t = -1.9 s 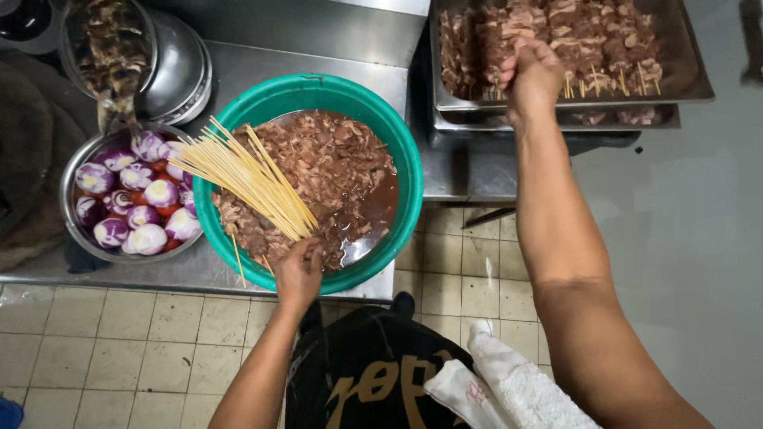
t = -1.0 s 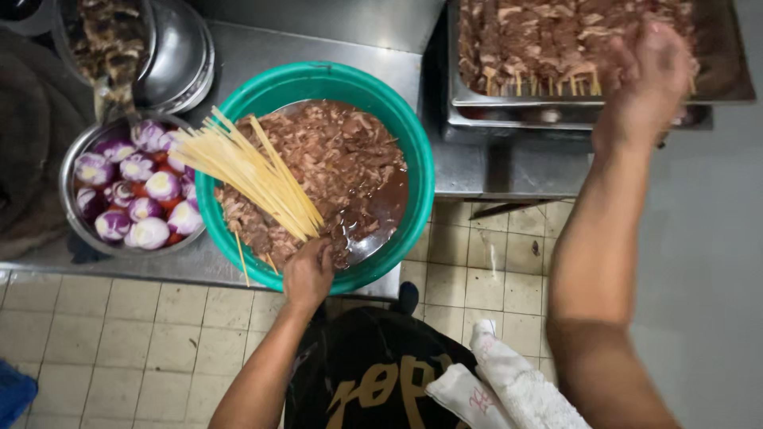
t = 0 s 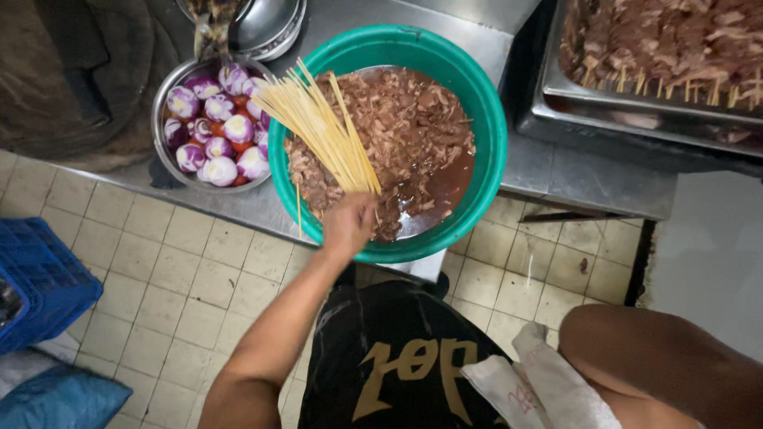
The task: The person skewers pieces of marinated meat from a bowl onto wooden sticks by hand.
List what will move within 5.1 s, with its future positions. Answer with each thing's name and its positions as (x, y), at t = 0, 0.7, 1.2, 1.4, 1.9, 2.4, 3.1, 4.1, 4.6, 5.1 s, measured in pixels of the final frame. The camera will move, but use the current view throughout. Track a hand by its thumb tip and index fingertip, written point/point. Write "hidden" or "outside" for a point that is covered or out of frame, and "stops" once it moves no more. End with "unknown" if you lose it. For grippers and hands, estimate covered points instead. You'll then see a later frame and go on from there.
thin wooden skewer: hidden hidden hidden hidden (399, 163) (385, 176) (476, 236) (465, 203) (391, 156) (400, 155)
left hand: (373, 206)/(373, 201) (347, 166)/(350, 155) (349, 111)/(349, 110) (371, 128)/(356, 115) (416, 127)/(421, 115) (421, 241)/(425, 221) (420, 149)/(440, 119) (410, 188)/(422, 167) (321, 142)/(332, 132) (359, 163)/(373, 157)
right hand: (494, 292)/(488, 285) (537, 261)/(529, 264) (412, 239)/(413, 238) (424, 234)/(423, 231) (443, 214)/(443, 221) (423, 194)/(409, 187) (480, 262)/(478, 248) (474, 243)/(470, 237) (402, 196)/(400, 190) (410, 197)/(401, 184)

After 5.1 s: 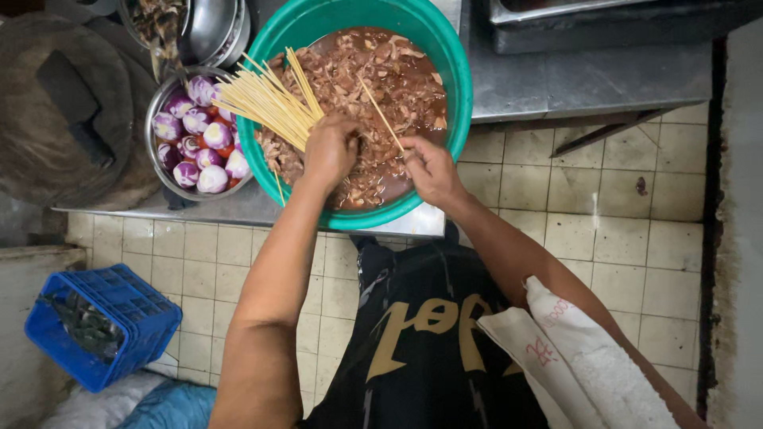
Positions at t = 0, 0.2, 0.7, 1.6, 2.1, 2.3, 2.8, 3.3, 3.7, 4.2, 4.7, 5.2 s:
thin wooden skewer: (384, 118) (380, 116) (369, 127) (365, 139) (364, 138) (366, 138) (366, 138) (364, 140) (370, 136) (364, 138) (362, 140) (368, 136)
small pale piece of marinated meat: hidden hidden (323, 124) (333, 117) (335, 119) (339, 118) (347, 124) (289, 98) (341, 125) (331, 126) (337, 122) (350, 121)
left hand: (350, 140)/(361, 130) (359, 138)/(370, 128) (316, 118)/(320, 114) (325, 112)/(330, 103) (336, 113)/(336, 109) (339, 114)/(340, 110) (350, 125)/(349, 120) (295, 110)/(295, 94) (346, 132)/(344, 118) (319, 114)/(327, 109) (321, 110)/(332, 108) (342, 114)/(348, 110)
right hand: (408, 156)/(396, 146) (402, 155)/(397, 148) (398, 160)/(392, 153) (390, 163)/(384, 152) stops

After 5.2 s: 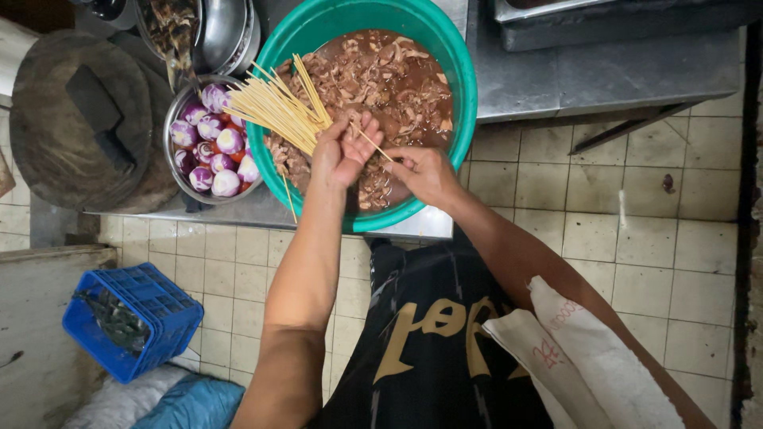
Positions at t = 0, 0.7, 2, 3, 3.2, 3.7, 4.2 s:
thin wooden skewer: (370, 141) (359, 143) (370, 111) (364, 117) (366, 115) (358, 120) (359, 122)
small pale piece of marinated meat: (354, 125) (330, 123) (393, 139) (392, 146) stops
large reddish piece of marinated meat: hidden hidden (310, 76) (272, 30) (282, 55) (300, 78) (316, 79)
left hand: (346, 119)/(352, 114) (319, 112)/(321, 103) (312, 73)/(312, 68) (261, 21)/(266, 23) (275, 39)/(285, 38) (296, 70)/(287, 58) (312, 69)/(307, 62)
right hand: (388, 167)/(385, 154) (391, 171)/(391, 169) (400, 159)/(401, 153) (400, 164)/(401, 156) (401, 164)/(403, 155) (397, 166)/(399, 156) (396, 166)/(397, 158)

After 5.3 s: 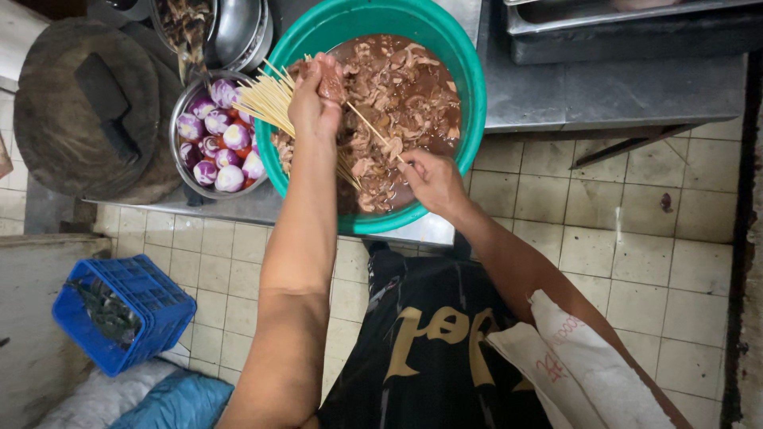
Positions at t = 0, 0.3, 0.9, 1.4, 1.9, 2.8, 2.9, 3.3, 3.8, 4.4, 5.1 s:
large reddish piece of marinated meat: (331, 83) (342, 84) (348, 88) (347, 90) (362, 94) (359, 120) (359, 120) (364, 119) (372, 117) (365, 120) (373, 121)
left hand: (314, 66)/(313, 61) (325, 64)/(321, 60) (326, 69)/(328, 61) (324, 60)/(328, 55) (349, 73)/(352, 74) (289, 48)/(297, 44) (298, 52)/(302, 42) (320, 63)/(312, 35) (346, 76)/(340, 55) (315, 63)/(313, 60) (340, 72)/(341, 63)

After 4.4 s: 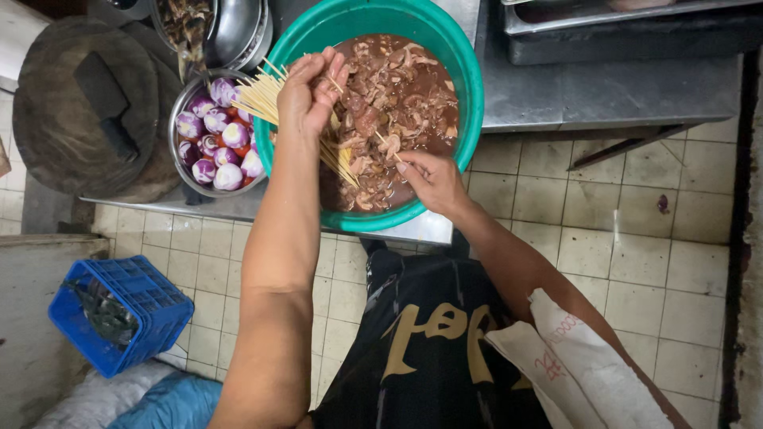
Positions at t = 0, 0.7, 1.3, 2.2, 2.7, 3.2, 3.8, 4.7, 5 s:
thin wooden skewer: (364, 118) (374, 122) (368, 119) (372, 123) (376, 112) (382, 108) (427, 95) stops
small pale piece of marinated meat: (389, 145) (394, 144) (390, 146) (392, 148) (400, 153) (401, 148) (430, 134) stops
large reddish piece of marinated meat: (364, 118) (372, 118) (366, 117) (371, 121) (392, 132) (408, 122) (428, 109) stops
brown strip of marinated meat: hidden hidden hidden hidden hidden hidden hidden (408, 178) (391, 157)
left hand: (315, 60)/(312, 57) (339, 69)/(340, 61) (325, 59)/(332, 54) (333, 69)/(350, 74) (376, 112)/(388, 112) (390, 88)/(397, 92) (422, 193)/(430, 181) (412, 190)/(415, 181) (394, 165)/(392, 148)
right hand: (402, 168)/(400, 157) (403, 165)/(401, 157) (402, 168)/(400, 160) (403, 169)/(400, 160) (403, 162)/(401, 154) (405, 175)/(405, 164) (425, 158)/(427, 154) stops

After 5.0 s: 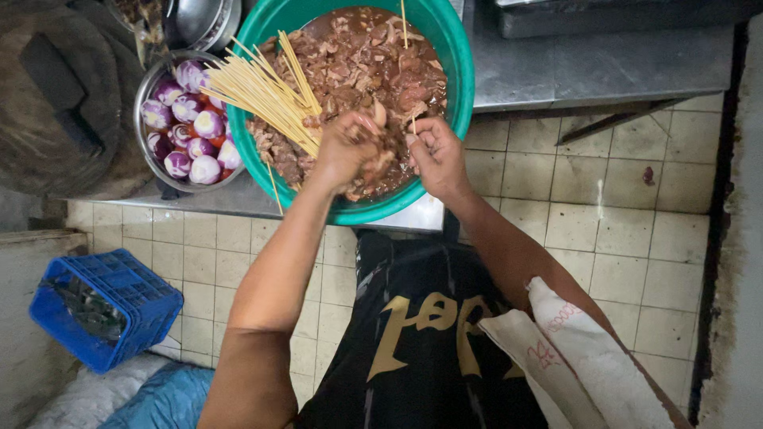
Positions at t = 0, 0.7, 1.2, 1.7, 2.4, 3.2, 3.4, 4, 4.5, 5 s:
thin wooden skewer: (409, 72) (372, 89) (345, 101) (341, 104) (355, 105) (349, 109) (353, 110) (348, 113) (350, 116) (355, 109)
small pale piece of marinated meat: (412, 111) (392, 124) (378, 135) (376, 137) (382, 135) stops
large reddish piece of marinated meat: (410, 88) (382, 105) (364, 121) (363, 126) (370, 121) (367, 126) (373, 129) (369, 131) (368, 131) (372, 126)
brown strip of marinated meat: (373, 141) (296, 80) (287, 72) (294, 57) (323, 62) (310, 60) (315, 60) (313, 68) (323, 79) (354, 106)
left hand: (377, 149)/(374, 131) (303, 67)/(285, 68) (284, 67)/(285, 61) (277, 42)/(288, 42) (317, 44)/(323, 42) (295, 49)/(289, 42) (307, 49)/(298, 47) (289, 44)/(296, 42) (300, 60)/(308, 59) (346, 82)/(349, 79)
right hand: (409, 139)/(411, 132) (398, 149)/(398, 146) (391, 159)/(389, 155) (389, 158)/(389, 157) (391, 157)/(392, 153) (391, 156)/(394, 155) (390, 154)/(393, 154) (389, 156)/(387, 155) (387, 158)/(388, 156) (389, 151)/(389, 149)

